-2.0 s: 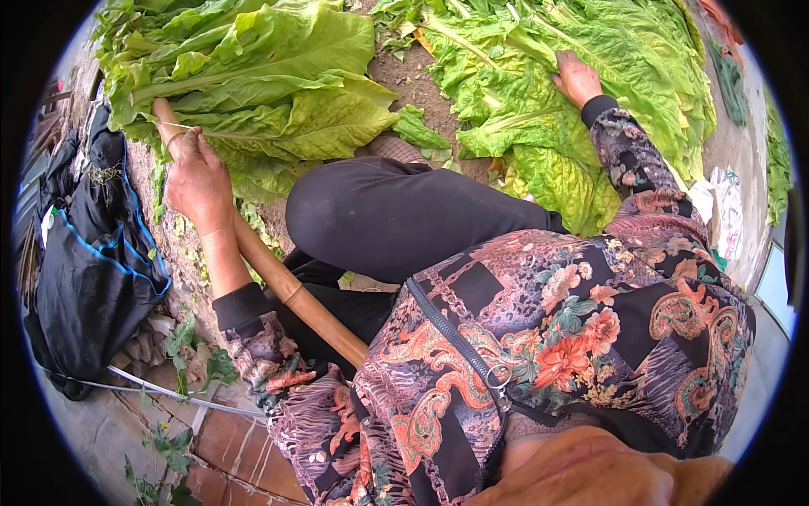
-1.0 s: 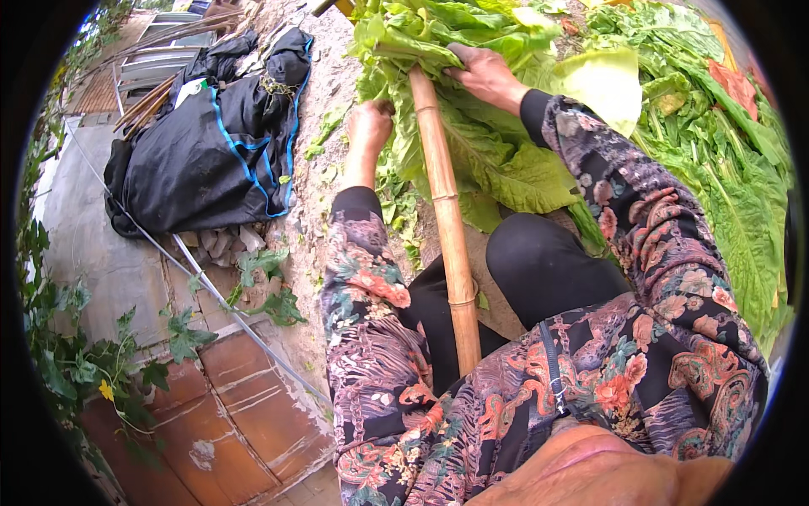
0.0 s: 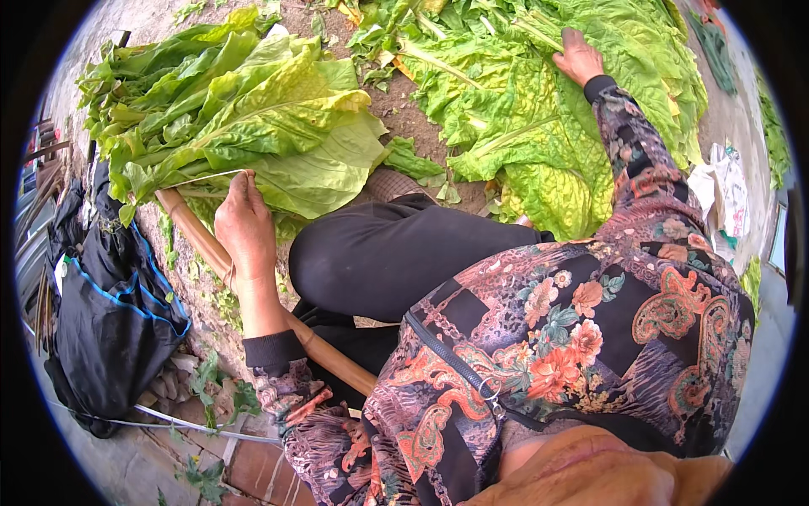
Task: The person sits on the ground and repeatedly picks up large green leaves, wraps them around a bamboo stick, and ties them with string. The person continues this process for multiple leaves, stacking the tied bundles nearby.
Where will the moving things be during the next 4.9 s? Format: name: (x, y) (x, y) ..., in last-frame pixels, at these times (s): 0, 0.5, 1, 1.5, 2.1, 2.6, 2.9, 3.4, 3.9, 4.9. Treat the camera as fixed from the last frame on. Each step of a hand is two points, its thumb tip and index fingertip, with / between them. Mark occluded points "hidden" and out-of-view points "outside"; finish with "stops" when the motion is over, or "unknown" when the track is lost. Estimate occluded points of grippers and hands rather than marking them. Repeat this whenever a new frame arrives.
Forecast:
thin pale string: (209, 176) (216, 162) (196, 174) (210, 167) (124, 212) (189, 232) (193, 217) (199, 198) (199, 189) hidden
bunch of large green leaves: (594, 76) (560, 107) (309, 255) (328, 256) (214, 141) (309, 187) (282, 187) (282, 152) (311, 163) (311, 163)
bunch of large green leaves: hidden hidden hidden hidden hidden hidden hidden hidden (614, 84) (242, 108)
left hand: (250, 179)/(247, 173) (274, 164)/(261, 150) (296, 188)/(266, 142) (278, 171)/(261, 167) (122, 225)/(124, 216) (213, 269)/(221, 259) (238, 249)/(239, 248) (220, 208)/(217, 199) (225, 197)/(225, 188) (171, 212)/(175, 209)
right hand: (560, 52)/(567, 39) (530, 67)/(528, 51) (331, 109)/(320, 110) (349, 193)/(337, 180) (230, 105)/(204, 106) (311, 150)/(299, 144) (234, 175)/(213, 165) (224, 179)/(213, 163) (583, 60)/(587, 34) (185, 152)/(180, 142)

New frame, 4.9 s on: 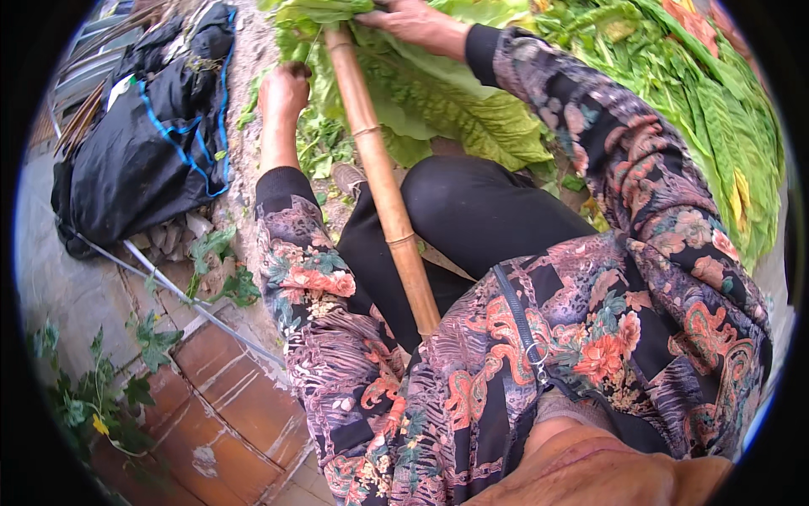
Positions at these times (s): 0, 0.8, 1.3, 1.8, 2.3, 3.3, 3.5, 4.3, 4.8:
thin pale string: hidden (367, 82) (371, 84) (384, 55) (345, 87) (370, 88) (359, 93) (350, 93) (354, 88)
bunch of large green leaves: (436, 19) (455, 68) (455, 68) (455, 68) (455, 68) hidden hidden hidden hidden
bunch of large green leaves: hidden (657, 170) (634, 182) (512, 141) (507, 142) (454, 119) stops
bunch of large green leaves: hidden hidden hidden hidden hidden (710, 145) (710, 145) (684, 174) (683, 166)
left hand: (300, 68)/(303, 68) (397, 105)/(404, 100) (400, 104)/(406, 102) (461, 119)/(437, 74) (369, 130)/(370, 118) (403, 106)/(399, 101) (384, 110)/(381, 106) (373, 103)/(370, 98) (378, 98)/(377, 92)
right hand: (358, 23)/(352, 14) (602, 123)/(605, 126) (631, 128)/(649, 120) (528, 135)/(517, 100) (478, 115)/(462, 104) (620, 69)/(622, 62) (689, 115)/(708, 104) (659, 136)/(672, 137) (666, 117)/(678, 107)

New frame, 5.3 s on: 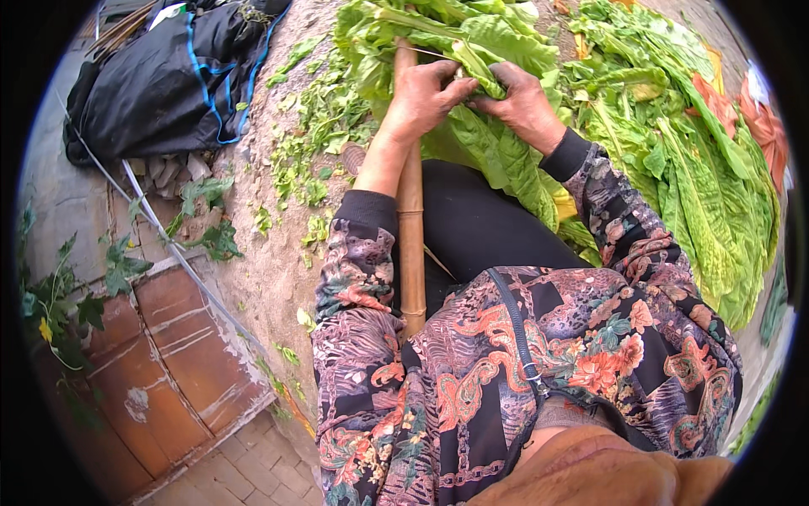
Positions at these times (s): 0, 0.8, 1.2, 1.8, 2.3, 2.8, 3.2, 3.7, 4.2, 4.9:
thin pale string: (427, 52) (431, 66) (429, 60) (426, 50) (424, 43) (428, 31) (425, 40) (405, 97) (417, 77) (435, 48)
bunch of large green leaves: (506, 139) (549, 128) (523, 27) (507, 29) (471, 52) stops
bunch of large green leaves: hidden hidden hidden (699, 227) (678, 221) (640, 172) (552, 150) (525, 151) (488, 104) (493, 149)
left hand: (473, 84)/(463, 72) (458, 107)/(456, 99) (386, 25)/(387, 22) (382, 17)/(384, 14) (424, 74)/(430, 71) (489, 99)/(458, 64) (462, 92)/(462, 73) (396, 136)/(401, 135) (403, 36)/(400, 37) (459, 89)/(462, 70)
right hand: (478, 99)/(489, 72) (503, 66)/(498, 49) (440, 44)/(426, 28) (440, 31)/(455, 1) (687, 163)/(694, 152) (640, 96)/(630, 90) (548, 49)/(532, 44) (469, 104)/(465, 95) (437, 52)/(431, 43) (678, 167)/(687, 153)

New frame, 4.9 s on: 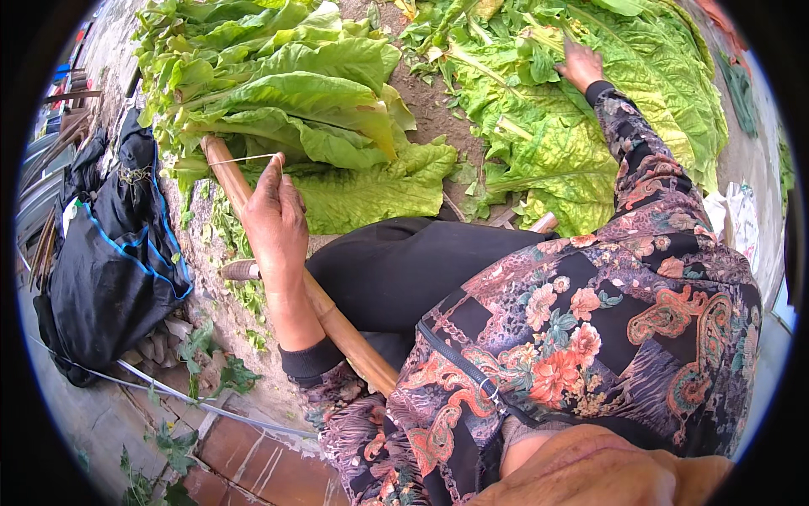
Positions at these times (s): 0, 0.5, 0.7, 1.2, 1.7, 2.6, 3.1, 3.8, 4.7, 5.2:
thin pale string: (244, 158) (236, 164) (235, 162) (231, 160) (241, 138) (206, 172) (194, 158) (275, 302) (299, 345) (259, 280)
bunch of large green leaves: (594, 95) (588, 92) (584, 102) (550, 56) (367, 119) (320, 182) (302, 80) (288, 78) (330, 161) (330, 161)
left hand: (286, 177)/(281, 154) (274, 178)/(266, 162) (278, 179)/(267, 163) (301, 166)/(265, 147) (308, 150)/(277, 128) (254, 173)/(262, 161) (196, 163)/(203, 160) (217, 363)/(219, 359) (365, 481)/(365, 477) (241, 310)/(244, 291)
right hand: (561, 57)/(561, 38) (572, 61)/(574, 46) (563, 74)/(556, 51) (530, 23)/outside (323, 26)/(303, 13) (309, 164)/(273, 144) (257, 116)/(243, 107) (271, 110)/(237, 114) (272, 247)/(251, 246) (271, 263)/(263, 253)

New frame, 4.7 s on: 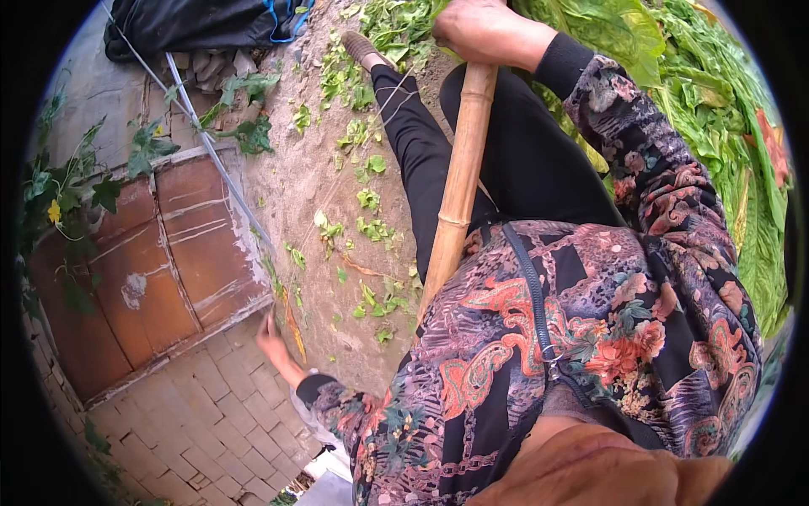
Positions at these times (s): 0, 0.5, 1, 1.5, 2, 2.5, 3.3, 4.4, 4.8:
thin pale string: (360, 149) (408, 60) (476, 106) (477, 96) (478, 101) (477, 96) (470, 88) outside outside
bunch of large green leaves: hidden hidden (663, 242) (663, 242) (665, 242) (653, 235) (687, 182) (586, 100) (550, 70)
left hand: (277, 317)/(280, 314) (356, 69)/(369, 61) outside outside outside outside (550, 21)/(533, 6) (497, 15)/(493, 4) (427, 62)/(429, 62)
right hand: (444, 50)/(426, 32) (450, 54)/(451, 40) (631, 112)/(636, 97) (620, 216)/(624, 189) (666, 214)/(675, 210) (652, 221)/(658, 214) (692, 147)/(690, 113) (589, 107)/(585, 80) (504, 26)/(493, 9)

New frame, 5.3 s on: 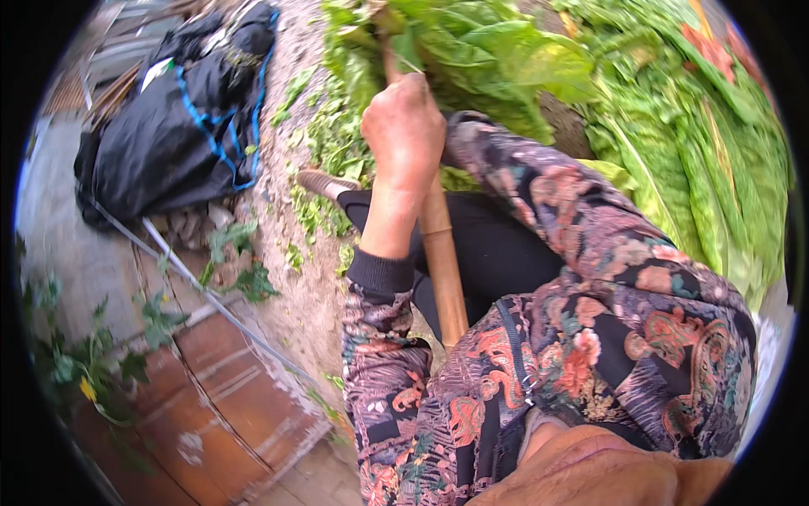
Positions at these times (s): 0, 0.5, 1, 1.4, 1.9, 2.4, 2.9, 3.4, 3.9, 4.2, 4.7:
thin pale string: (425, 102) (445, 100) (445, 100) (446, 98) (442, 92) hidden hidden hidden hidden hidden hidden
bunch of large green leaves: (506, 133) (524, 158) (524, 158) (524, 158) (524, 158) hidden hidden hidden hidden hidden hidden
bunch of large green leaves: hidden (700, 177) (717, 173) (695, 161) (708, 164) (543, 43) (499, 97) (494, 115) stops
bunch of large green leaves: hidden hidden hidden hidden hidden hidden (652, 163) (652, 163) (642, 160) (635, 161) (565, 168)
left hand: (432, 85)/(427, 85) (512, 152)/(513, 148) (502, 142)/(501, 139) (510, 139)/(510, 133) (515, 142)/(514, 134) (371, 31)/(374, 31) (387, 138)/(391, 131) (410, 158)/(417, 162) (427, 152)/(433, 145) (441, 137)/(442, 121) (490, 109)/(478, 92)
right hand: (384, 86)/(381, 78) (611, 151)/(622, 132) (698, 132)/(699, 131) (674, 147)/(679, 134) (694, 150)/(699, 140) (446, 64)/(429, 56) (475, 110)/(490, 60) (582, 84)/(586, 80) (638, 109)/(644, 102) (627, 113)/(633, 104) (568, 155)/(554, 112)

